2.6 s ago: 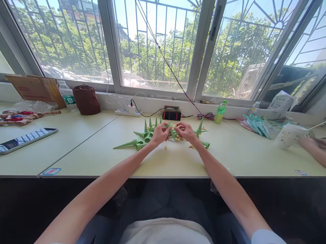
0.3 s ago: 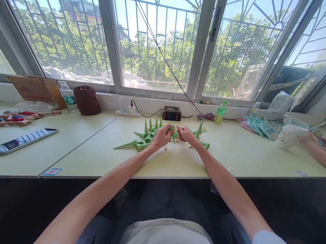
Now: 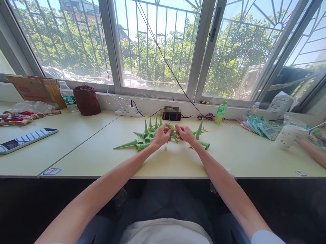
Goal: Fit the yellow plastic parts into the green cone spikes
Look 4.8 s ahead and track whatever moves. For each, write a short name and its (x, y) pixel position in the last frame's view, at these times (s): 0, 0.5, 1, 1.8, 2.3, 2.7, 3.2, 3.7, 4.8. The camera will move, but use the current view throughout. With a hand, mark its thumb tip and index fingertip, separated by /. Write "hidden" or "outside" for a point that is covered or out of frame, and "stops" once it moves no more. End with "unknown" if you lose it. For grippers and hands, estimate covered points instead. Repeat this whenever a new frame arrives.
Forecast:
green cone spike: (174, 134) (174, 135) (174, 136) (174, 133) (174, 134) (174, 128) (173, 127) (176, 131) (175, 128)
left hand: (174, 129)/(172, 128) (175, 131)/(173, 130) (176, 132)/(175, 131) (175, 128)/(172, 129) (175, 129)/(173, 127) (168, 121)/(172, 134) (171, 123)/(177, 136) (176, 128)/(175, 133) (174, 126)/(173, 127)

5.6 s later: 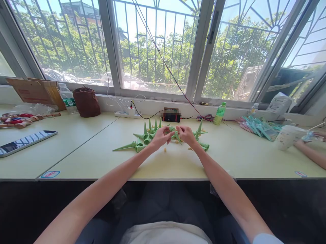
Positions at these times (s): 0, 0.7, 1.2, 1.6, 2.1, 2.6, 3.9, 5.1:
left hand: (177, 132)/(172, 131) (176, 132)/(171, 127) (171, 124)/(176, 136) (176, 129)/(177, 133) (175, 134)/(176, 133) (175, 127)/(174, 132) (175, 133)/(171, 129) (174, 132)/(169, 130)

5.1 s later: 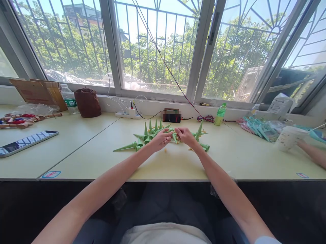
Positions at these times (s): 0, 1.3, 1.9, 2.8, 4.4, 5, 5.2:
left hand: (174, 132)/(169, 130) (176, 135)/(175, 130) (175, 132)/(170, 133) (176, 134)/(174, 131) (173, 132)/(170, 134) (170, 126)/(167, 127) (171, 126)/(167, 127)
right hand: (175, 129)/(179, 136) (174, 128)/(181, 134) (174, 131)/(178, 137) (174, 128)/(180, 135) (174, 128)/(175, 138) (168, 140)/(172, 143) (166, 148)/(168, 146)

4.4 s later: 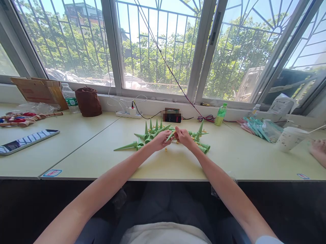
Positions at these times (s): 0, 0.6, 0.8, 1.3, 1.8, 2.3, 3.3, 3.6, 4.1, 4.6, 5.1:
green cone spike: (171, 136) (170, 134) (170, 135) (170, 136) (171, 136) (172, 138) (170, 141) (170, 142) (170, 144) (170, 147) (170, 147)
small yellow plastic part: (166, 150) (166, 150) (166, 150) (166, 149) (169, 145) (174, 137) (173, 137) (173, 138) hidden hidden hidden
left hand: (173, 132)/(171, 134) (171, 125)/(168, 127) (171, 126)/(168, 127) (172, 127)/(169, 127) (173, 128)/(169, 128) (171, 131)/(170, 131) (172, 137)/(171, 135) (171, 137)/(171, 135) (171, 138)/(170, 136) (173, 141)/(173, 140) (175, 140)/(173, 142)
right hand: (174, 127)/(175, 138) (169, 140)/(173, 143) (167, 148)/(168, 146) (166, 151)/(168, 148) (170, 148)/(169, 146) (176, 142)/(173, 142) (177, 139)/(174, 139) (177, 139)/(174, 139) (177, 135)/(174, 135) stops

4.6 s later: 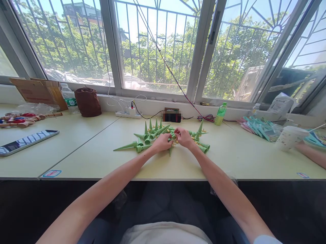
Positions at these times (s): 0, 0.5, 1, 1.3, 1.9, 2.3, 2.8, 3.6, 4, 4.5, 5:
green cone spike: (170, 147) (170, 147) (171, 145) (172, 146) (173, 145) (172, 142) stops
left hand: (173, 141)/(173, 140) (174, 140)/(173, 141) (171, 137)/(171, 140) (171, 138)/(170, 141) (171, 136)/(170, 139) (170, 135)/(169, 138) stops

